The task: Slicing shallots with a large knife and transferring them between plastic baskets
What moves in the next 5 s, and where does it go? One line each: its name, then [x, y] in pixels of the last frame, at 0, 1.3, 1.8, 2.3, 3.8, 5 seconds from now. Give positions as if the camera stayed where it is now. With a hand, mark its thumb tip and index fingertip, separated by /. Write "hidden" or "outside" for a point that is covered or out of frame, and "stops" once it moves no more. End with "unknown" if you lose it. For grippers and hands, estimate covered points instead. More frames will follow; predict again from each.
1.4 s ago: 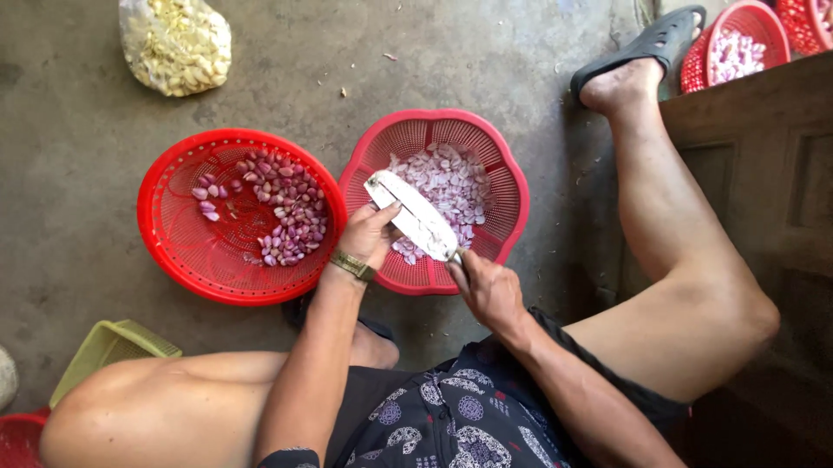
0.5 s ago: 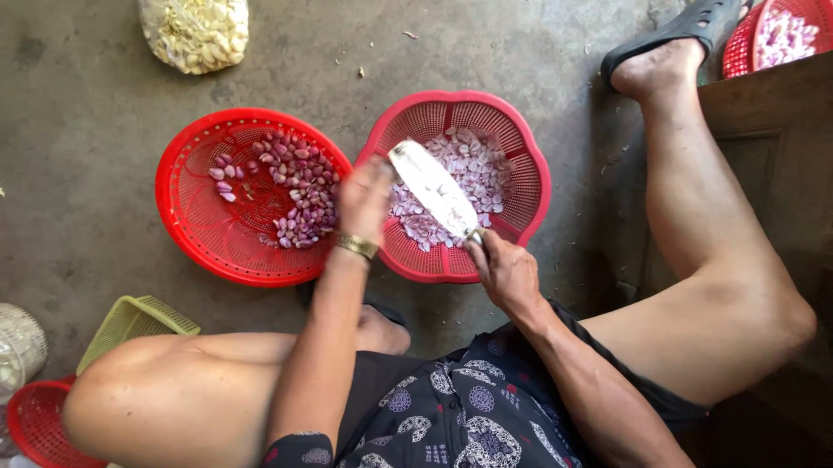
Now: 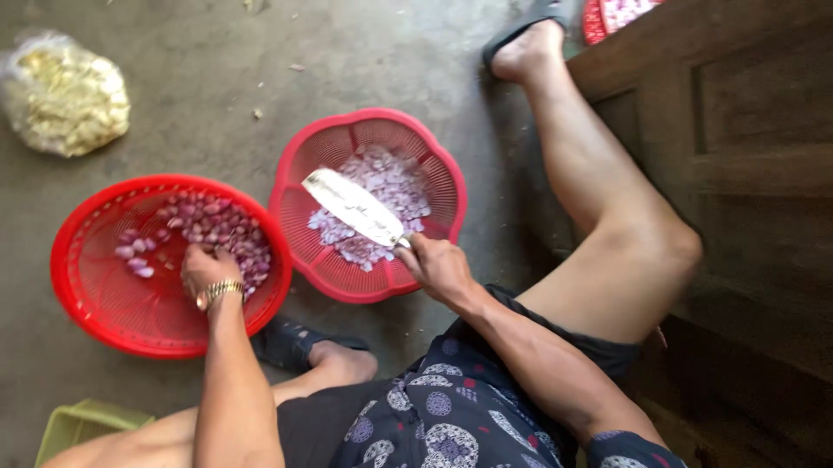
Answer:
left hand: [217, 250]/[211, 250] [346, 213]/[360, 221] [315, 212]/[329, 212] [348, 215]/[361, 213] [332, 208]/[347, 212] [201, 243]/[199, 235]

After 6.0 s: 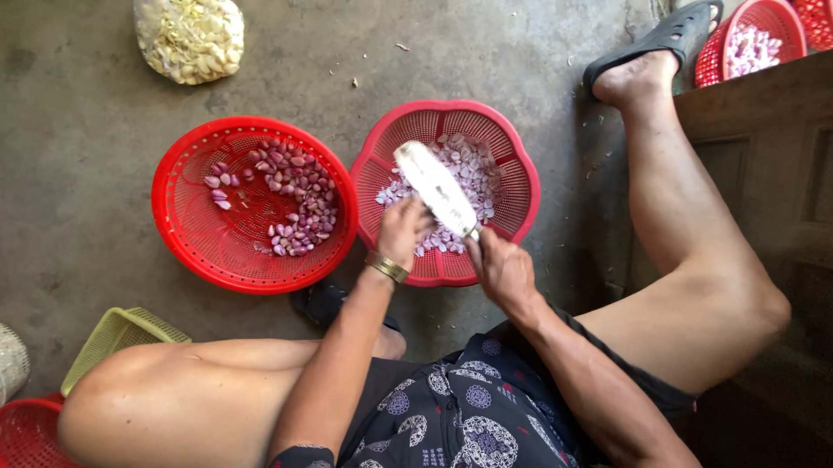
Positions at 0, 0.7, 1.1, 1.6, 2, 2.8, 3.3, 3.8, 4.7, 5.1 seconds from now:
large slotted slicing knife: [437, 191] [440, 188] [428, 202] [481, 160] [487, 151] [435, 201] [427, 210] [443, 188] [444, 194] [445, 200]
left hand: [419, 190]/[428, 200] [425, 195]/[430, 196] [414, 186]/[414, 201] [393, 196]/[391, 201] [388, 195]/[388, 191] [402, 192]/[404, 196] [401, 189]/[407, 185] [432, 193]/[437, 206] [397, 216]/[398, 227] [343, 231]/[350, 251]
right hand: [466, 245]/[477, 243] [470, 245]/[481, 244] [462, 253]/[475, 252] [500, 226]/[493, 249] [508, 222]/[504, 239] [466, 250]/[477, 254] [464, 258]/[472, 246] [472, 242]/[482, 232] [469, 241]/[477, 241] [468, 247]/[478, 245]

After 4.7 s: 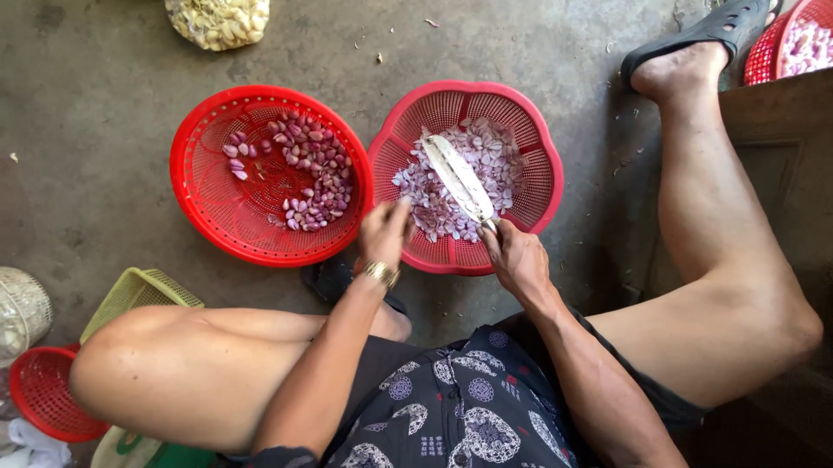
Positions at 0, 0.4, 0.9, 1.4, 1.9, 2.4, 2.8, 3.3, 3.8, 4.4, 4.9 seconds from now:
large slotted slicing knife: [459, 181] [461, 187] [455, 182] [482, 185] [478, 231] [480, 257] [486, 201] [468, 197] [481, 200] [461, 183] [472, 178]
pink scalloped plastic basket: [466, 178] [466, 178] [457, 151] [471, 188] [478, 169] [469, 167] [470, 151] stops
round red plastic basket: [271, 175] [271, 173] [267, 167] [269, 153] [282, 163] stops
left hand: [410, 200]/[410, 211] [355, 212]/[361, 232] [394, 203]/[386, 220] [349, 202]/[359, 209] [417, 204]/[404, 206] [420, 209]/[397, 210] [485, 231]/[471, 217] [481, 214]/[478, 214] [351, 170]/[346, 170] [331, 173]/[317, 156] [328, 149]/[324, 156]
right hand: [482, 230]/[490, 231] [480, 236]/[490, 235] [478, 237]/[485, 232] [503, 256]/[494, 253] [494, 278]/[481, 284] [495, 314]/[486, 316] [514, 276]/[527, 250] [504, 267]/[512, 243] [505, 266]/[515, 246] [489, 250]/[498, 226] [494, 241]/[495, 238]

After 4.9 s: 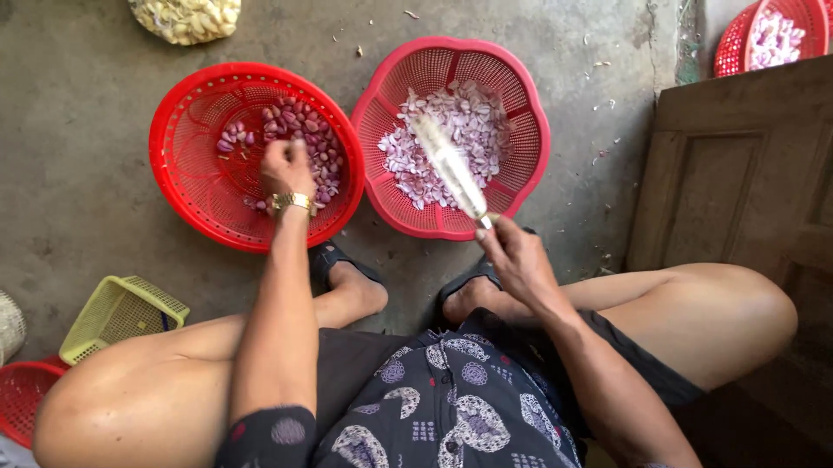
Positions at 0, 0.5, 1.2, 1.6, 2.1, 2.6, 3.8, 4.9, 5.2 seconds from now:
large slotted slicing knife: [452, 169] [434, 203] [432, 196] [451, 174] [449, 172] [448, 169] [437, 221] [453, 166] [433, 194]
left hand: [301, 141]/[298, 149] [380, 158]/[402, 169] [400, 156]/[414, 165] [429, 170]/[439, 180] [438, 178]/[439, 183] [430, 174]/[434, 187] [297, 175]/[294, 168] [398, 166]/[397, 165] [381, 156]/[398, 169]
right hand: [476, 232]/[477, 229] [468, 255]/[475, 238] [465, 252]/[474, 239] [478, 231]/[486, 222] [477, 229]/[485, 220] [476, 229]/[486, 222] [468, 254]/[472, 248] [480, 224]/[487, 220] [467, 248]/[476, 237]

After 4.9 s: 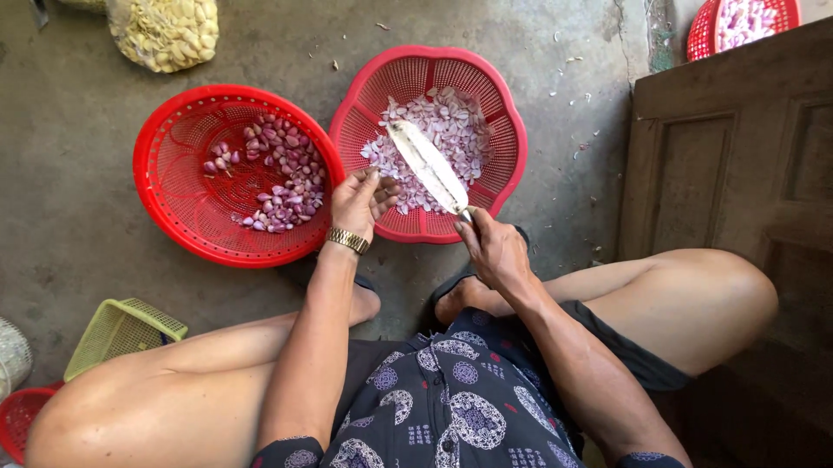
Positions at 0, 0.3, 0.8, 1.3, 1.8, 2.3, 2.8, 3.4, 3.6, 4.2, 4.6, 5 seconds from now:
large slotted slicing knife: [429, 168] [412, 197] [424, 172] [423, 183] [448, 144] [439, 153] [423, 175] [418, 196] [430, 165] [423, 189] stops
left hand: [377, 172]/[376, 171] [358, 163]/[378, 175] [404, 172]/[415, 185] [383, 168]/[391, 178] [387, 171]/[393, 162] [393, 172]/[391, 168] [375, 152]/[385, 165] [372, 154]/[386, 167] [418, 165]/[425, 189] [405, 172]/[403, 178] [409, 169]/[409, 175] [410, 164]/[412, 166]
right hand: [460, 223]/[468, 219] [448, 248]/[458, 236] [454, 226]/[462, 210] [453, 235]/[460, 227] [466, 209]/[466, 209] [461, 214]/[468, 221] [457, 228]/[462, 220] [451, 249]/[459, 240] [459, 221]/[468, 213] [455, 243]/[463, 233] stops

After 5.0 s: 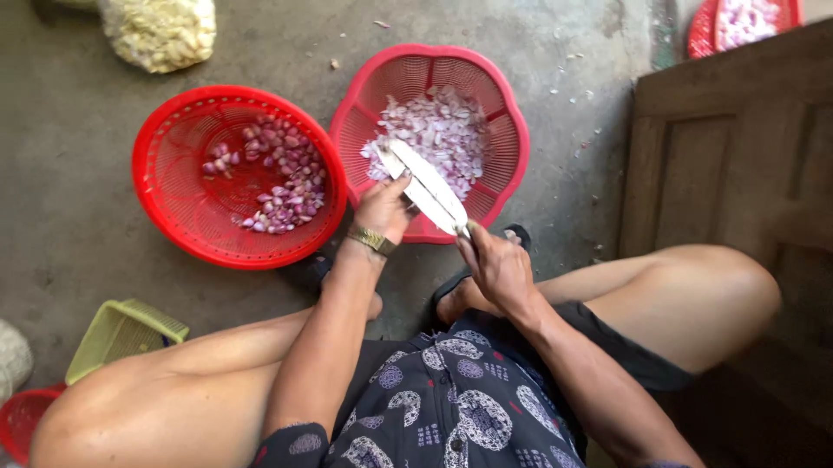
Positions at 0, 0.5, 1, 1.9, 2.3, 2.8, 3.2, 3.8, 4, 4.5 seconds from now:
large slotted slicing knife: [424, 187] [431, 174] [432, 169] [416, 200] [418, 199] [422, 185] [421, 192] [428, 172] [431, 177] [414, 182]
left hand: [412, 165]/[413, 167] [298, 173]/[295, 170] [314, 159]/[310, 163] [374, 159]/[388, 169] [387, 162]/[399, 165] [402, 165]/[409, 178] [405, 166]/[409, 173] [306, 179]/[305, 163] [301, 182]/[304, 177] [345, 152]/[342, 147]
right hand: [459, 243]/[469, 238] [460, 229]/[471, 229] [456, 223]/[467, 228] [450, 251]/[456, 237] [451, 252]/[463, 244] [457, 240]/[466, 228] [457, 244]/[465, 237] [460, 229]/[467, 221] [463, 232]/[467, 223] [454, 234]/[459, 222]

